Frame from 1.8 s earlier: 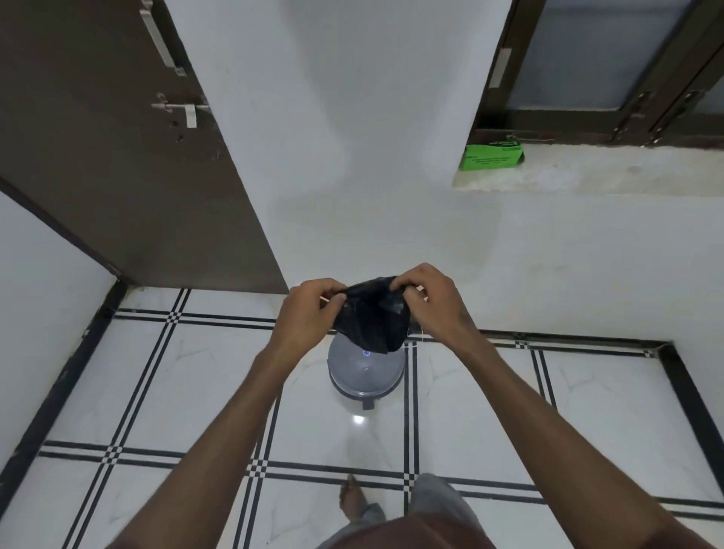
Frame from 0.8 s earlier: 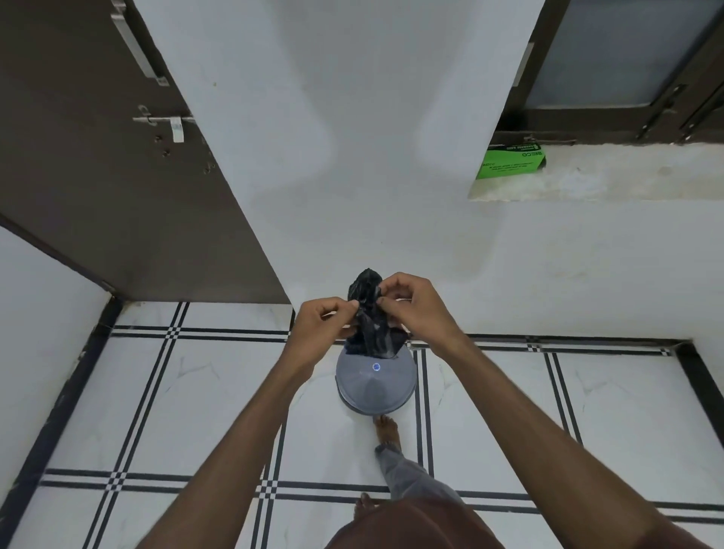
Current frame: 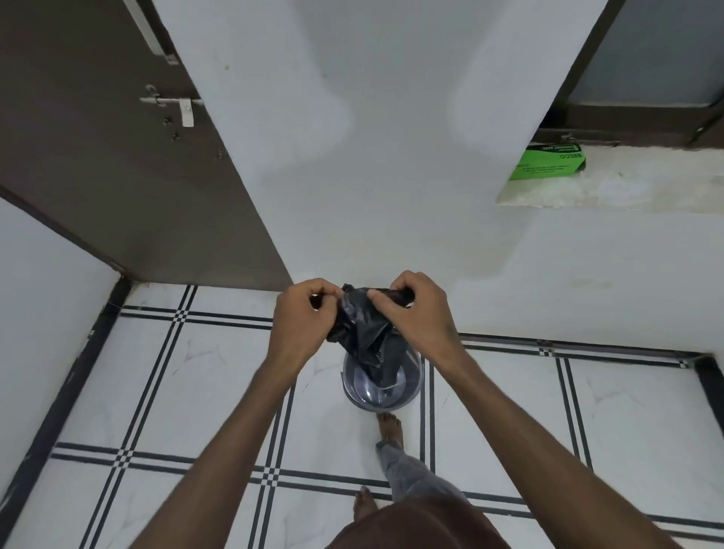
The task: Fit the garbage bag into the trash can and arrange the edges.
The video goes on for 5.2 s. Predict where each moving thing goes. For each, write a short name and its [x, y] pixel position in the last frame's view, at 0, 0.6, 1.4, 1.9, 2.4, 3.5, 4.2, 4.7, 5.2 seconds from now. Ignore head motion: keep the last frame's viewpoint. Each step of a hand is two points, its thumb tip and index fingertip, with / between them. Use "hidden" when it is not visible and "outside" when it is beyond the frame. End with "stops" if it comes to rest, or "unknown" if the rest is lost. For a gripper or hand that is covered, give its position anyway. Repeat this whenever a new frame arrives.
black garbage bag: [371, 331] [374, 351] [387, 358] [375, 367] [380, 351] [382, 355] [375, 365] [381, 362] [379, 370]
left hand: [327, 296]/[344, 298] [297, 354]/[324, 342] [335, 373]/[359, 346] [372, 360]/[365, 349] [374, 364]/[374, 355] [350, 343]/[340, 354] [364, 335]/[358, 339] [366, 342]/[362, 344] [343, 346]/[347, 347]
right hand: [376, 293]/[391, 303] [437, 346]/[412, 316] [442, 343]/[432, 342] [412, 346]/[400, 344] [379, 360]/[388, 350] [427, 359]/[423, 353] [399, 364]/[394, 358] [405, 354]/[397, 351] [403, 352]/[397, 342]

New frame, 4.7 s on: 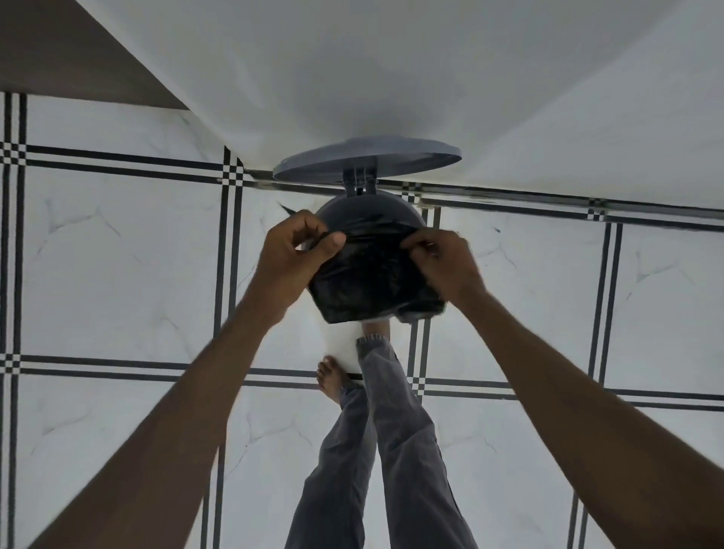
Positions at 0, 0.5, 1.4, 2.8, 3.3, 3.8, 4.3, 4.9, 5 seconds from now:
black garbage bag: [371, 275] [364, 268] [371, 236] [383, 238] [367, 229] [374, 243] [370, 234] stops
left hand: [340, 237]/[331, 244] [297, 225]/[304, 227] [314, 217]/[321, 218] [357, 202]/[354, 199] [331, 188]/[328, 184] [328, 219]/[333, 216] [320, 233]/[335, 211] [304, 241]/[313, 237] [314, 243]/[315, 239]
right hand: [418, 252]/[402, 245] [408, 237]/[398, 217] [414, 220]/[408, 222] [434, 210]/[412, 195] [422, 203]/[406, 193] [420, 221]/[413, 216] [427, 234]/[408, 220] [439, 245]/[417, 224] [437, 246]/[415, 223]

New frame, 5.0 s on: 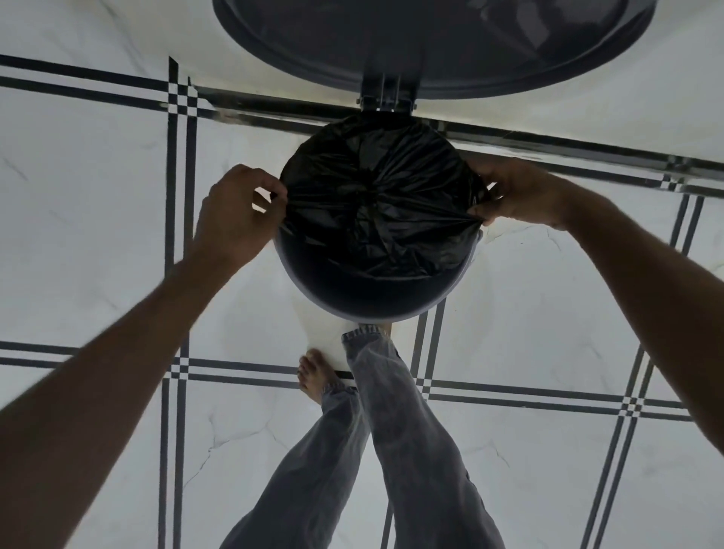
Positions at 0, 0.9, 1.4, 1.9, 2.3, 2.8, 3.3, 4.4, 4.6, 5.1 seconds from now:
black garbage bag: [378, 195] [370, 202] [379, 199] [376, 212] [373, 218] [374, 220] [374, 218] [381, 235] [378, 230] [373, 232]
left hand: [285, 202]/[286, 195] [279, 278]/[278, 281] [277, 274]/[281, 276] [288, 279]/[299, 275] [317, 316]/[313, 300] [328, 342]/[323, 333] [331, 326]/[323, 323] [350, 241]/[331, 203] [354, 245]/[336, 209] [349, 269]/[312, 243]
right hand: [478, 216]/[447, 179] [474, 226]/[451, 176] [483, 222]/[500, 184] [480, 258]/[488, 229] [475, 263]/[472, 231] [489, 261]/[472, 228] [479, 266]/[471, 249] [457, 231]/[498, 173] [451, 224]/[463, 162] [405, 239]/[409, 208]

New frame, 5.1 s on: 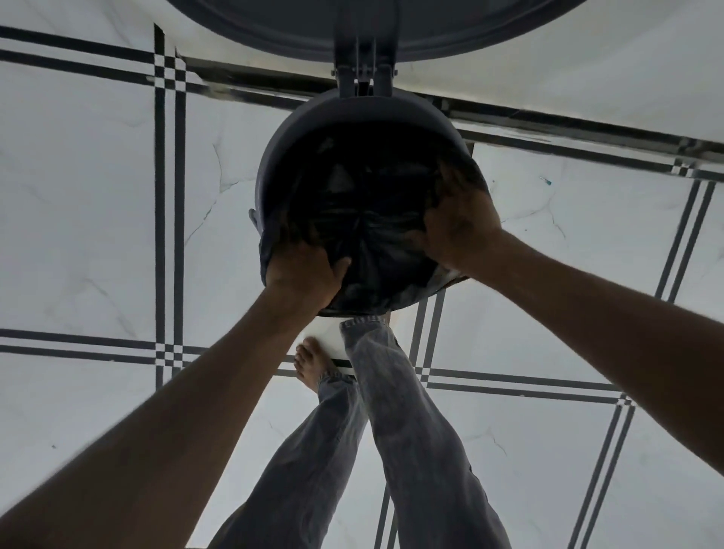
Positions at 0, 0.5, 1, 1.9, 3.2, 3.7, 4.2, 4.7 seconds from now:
black garbage bag: [371, 215] [372, 216] [372, 203] [359, 182] [366, 198] [377, 208] [376, 198] [381, 205]
left hand: [345, 254]/[307, 226] [302, 257]/[274, 233] [293, 203]/[276, 153] [272, 134]/[281, 151] [281, 281]/[280, 276] [292, 308]/[282, 294] [281, 278]/[273, 262] [313, 200]/[300, 191]
right hand: [405, 223]/[410, 190] [451, 234]/[469, 208] [440, 189]/[452, 118] [439, 131]/[438, 148] [469, 253]/[472, 225] [470, 270]/[477, 229] [499, 225]/[487, 199] [461, 145]/[460, 124]

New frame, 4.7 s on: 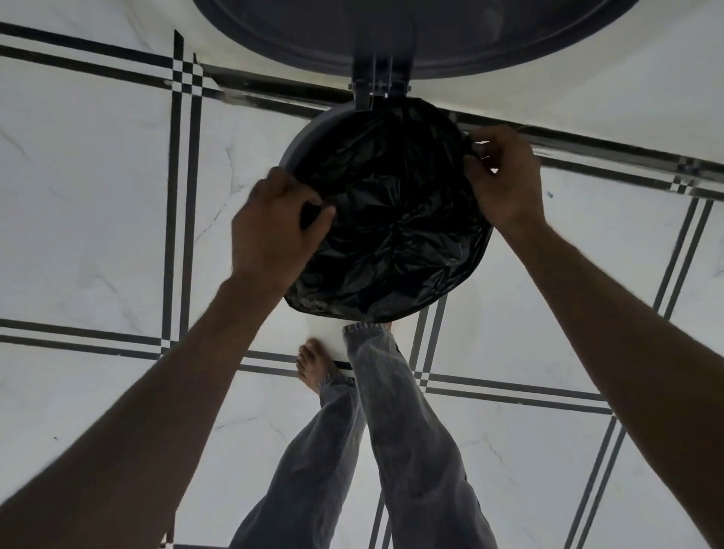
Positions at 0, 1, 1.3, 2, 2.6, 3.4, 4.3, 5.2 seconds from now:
black garbage bag: [390, 213] [391, 211] [373, 208] [372, 204] [378, 213] stops
left hand: [327, 206]/[313, 197] [350, 154]/[339, 161] [305, 115]/[293, 114] [274, 208]/[307, 188] [278, 272]/[290, 258] [310, 295]/[313, 283] [341, 254]/[311, 216] [322, 192]/[305, 140]
right hand: [468, 159]/[468, 139] [482, 138]/[478, 132] [477, 155]/[464, 141] [472, 199]/[462, 189] [491, 252]/[483, 242] [468, 262]/[475, 248] [411, 242]/[424, 201] [450, 174]/[447, 137]

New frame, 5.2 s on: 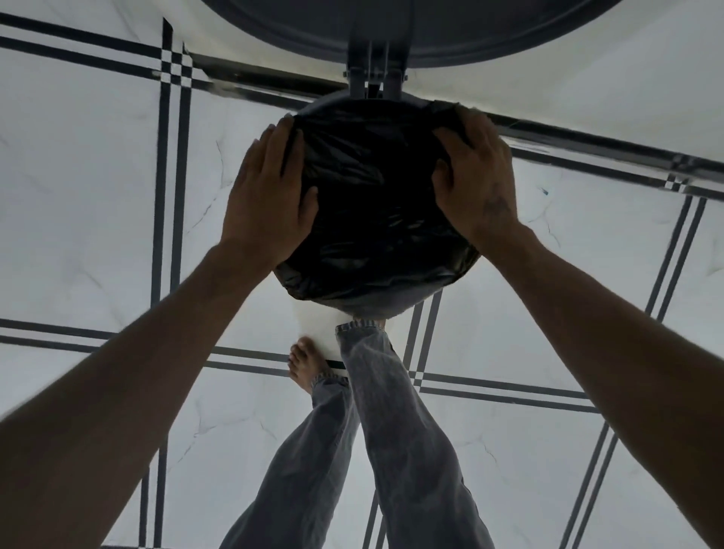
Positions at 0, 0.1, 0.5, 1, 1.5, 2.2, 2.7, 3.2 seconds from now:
round gray trash can lid: [407, 20] [407, 20] [407, 20] [407, 20] [407, 20] [407, 20] outside [371, 207]
left hand: [311, 183]/[294, 129] [315, 173]/[303, 119] [283, 122]/[293, 146] [232, 210]/[218, 192] [302, 302]/[291, 281] [255, 262]/[280, 266] outside [306, 268]/[272, 247]
right hand: [444, 166]/[440, 128] [435, 166]/[437, 129] [452, 113]/[445, 149] [477, 197]/[510, 178] [447, 289]/[462, 265] [489, 266]/[472, 268] outside [447, 271]/[473, 230]

